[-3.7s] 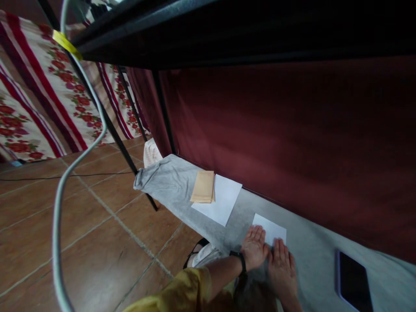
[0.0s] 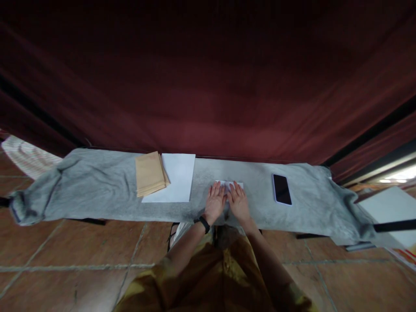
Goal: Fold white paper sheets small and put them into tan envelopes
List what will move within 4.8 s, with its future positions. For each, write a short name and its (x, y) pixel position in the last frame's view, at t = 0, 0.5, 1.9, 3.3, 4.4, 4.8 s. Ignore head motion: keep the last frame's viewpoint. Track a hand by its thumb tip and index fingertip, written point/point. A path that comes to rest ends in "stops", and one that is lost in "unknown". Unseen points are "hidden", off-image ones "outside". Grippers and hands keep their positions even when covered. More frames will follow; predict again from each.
left hand: (224, 197)/(223, 188) (225, 194)/(218, 183) (226, 211)/(224, 198) (214, 205)/(224, 200) (216, 195)/(216, 187) (214, 194)/(218, 187)
right hand: (230, 195)/(230, 186) (231, 196)/(236, 187) (232, 195)/(237, 186) (233, 209)/(235, 196) (240, 188)/(240, 191) (240, 188)/(242, 182)

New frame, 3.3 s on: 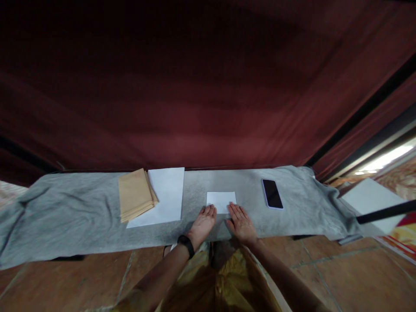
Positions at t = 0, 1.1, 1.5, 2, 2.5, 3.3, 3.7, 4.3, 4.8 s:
tan envelope: (135, 192) (135, 192) (135, 192) (135, 192) (135, 192) (135, 192) (136, 195) (138, 200) (181, 210)
left hand: (208, 219)/(218, 212) (209, 208)/(208, 199) (207, 207)/(210, 199) (217, 209)/(213, 196) (219, 210)/(213, 197) (159, 203)/(157, 197) unknown
right hand: (228, 220)/(228, 207) (233, 198)/(233, 201) (232, 197)/(234, 190) (223, 207)/(227, 196) (223, 207)/(226, 197) (214, 210)/(219, 197) (214, 210)/(220, 197) (215, 209)/(220, 197) (199, 216)/(197, 213)

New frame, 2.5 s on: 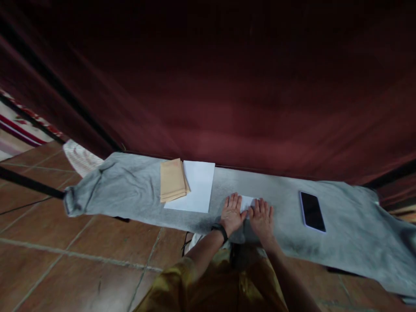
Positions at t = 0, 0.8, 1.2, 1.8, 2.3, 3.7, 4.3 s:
tan envelope: (172, 178) (172, 178) (174, 181) (176, 186) (210, 203) (225, 215) (225, 217)
left hand: (246, 212)/(241, 198) (192, 192)/(191, 186) unknown
right hand: (251, 211)/(255, 201) (241, 212)/(247, 199) (241, 211)/(249, 199) (242, 210)/(249, 200) (227, 213)/(225, 210) (249, 219)/(248, 218) (250, 223)/(247, 222)

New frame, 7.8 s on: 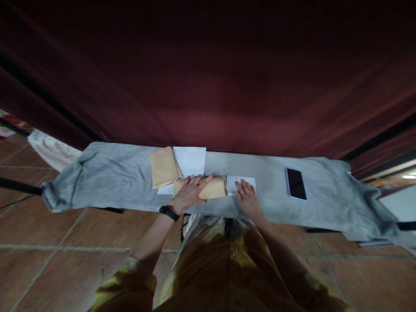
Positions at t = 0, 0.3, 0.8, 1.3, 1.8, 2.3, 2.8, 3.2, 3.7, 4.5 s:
tan envelope: (202, 187) (199, 185) (201, 185) (201, 186) (201, 187) (201, 188) (207, 187) (215, 187) (217, 188) (230, 175)
left hand: (204, 201)/(211, 177) (200, 198)/(207, 175) (202, 200)/(207, 176) (202, 200)/(206, 176) (202, 202)/(206, 177) (203, 202)/(206, 177) (209, 202)/(213, 175) (216, 203)/(221, 177) (217, 201)/(224, 177) (218, 187)/(215, 182)
right hand: (237, 193)/(237, 183) (241, 191)/(241, 183) (247, 187)/(254, 185) (254, 181)/(256, 185) (255, 181)/(252, 182) (248, 188)/(246, 189) (239, 184)/(238, 191) (231, 188)/(229, 192) (236, 188)/(236, 183) (248, 188)/(246, 186)

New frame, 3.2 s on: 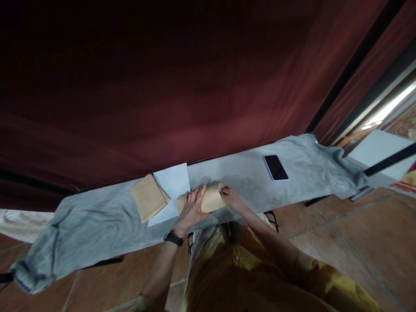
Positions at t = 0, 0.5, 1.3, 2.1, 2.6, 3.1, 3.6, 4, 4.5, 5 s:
tan envelope: (202, 199) (205, 199) (213, 182) (221, 177) (220, 180) stops
left hand: (209, 214)/(205, 187) (209, 212)/(207, 186) (205, 199)/(201, 194) (220, 193)/(219, 188) (222, 188)/(220, 178) (230, 176)/(228, 167) (231, 189)/(230, 179) (226, 206)/(228, 196) (222, 202)/(226, 198) (221, 203)/(225, 199)
right hand: (219, 194)/(218, 198) (223, 193)/(222, 188) (232, 189)/(231, 187) (240, 192)/(238, 192) (233, 200)/(226, 196) (232, 199)/(226, 195) (233, 199)/(227, 196) (226, 184)/(222, 179) (223, 180)/(218, 171) (228, 185)/(222, 178)

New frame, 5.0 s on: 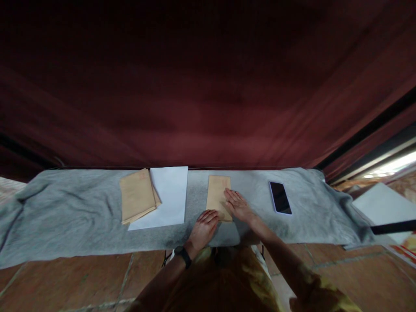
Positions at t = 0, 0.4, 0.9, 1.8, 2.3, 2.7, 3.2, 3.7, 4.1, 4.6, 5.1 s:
tan envelope: (219, 198) (219, 198) (219, 196) (220, 197) (220, 197) (219, 196) (220, 197) (221, 197) (220, 197) (230, 190) (226, 197)
left hand: (216, 223)/(222, 219) (216, 224)/(222, 218) (216, 225)/(221, 221) (215, 222)/(220, 218) (237, 225)/(236, 213) (236, 202)/(232, 190) (231, 202)/(228, 191) (211, 216)/(207, 204) (211, 216)/(208, 205) (224, 209)/(223, 202) (224, 217)/(218, 202)
right hand: (227, 204)/(223, 194) (219, 195)/(216, 186) (216, 211)/(209, 203) (223, 239)/(219, 224) (225, 240)/(220, 225) (223, 236)/(220, 221) (223, 236)/(221, 221) (224, 235)/(221, 222) (223, 232)/(221, 220) (237, 214)/(231, 215) unknown

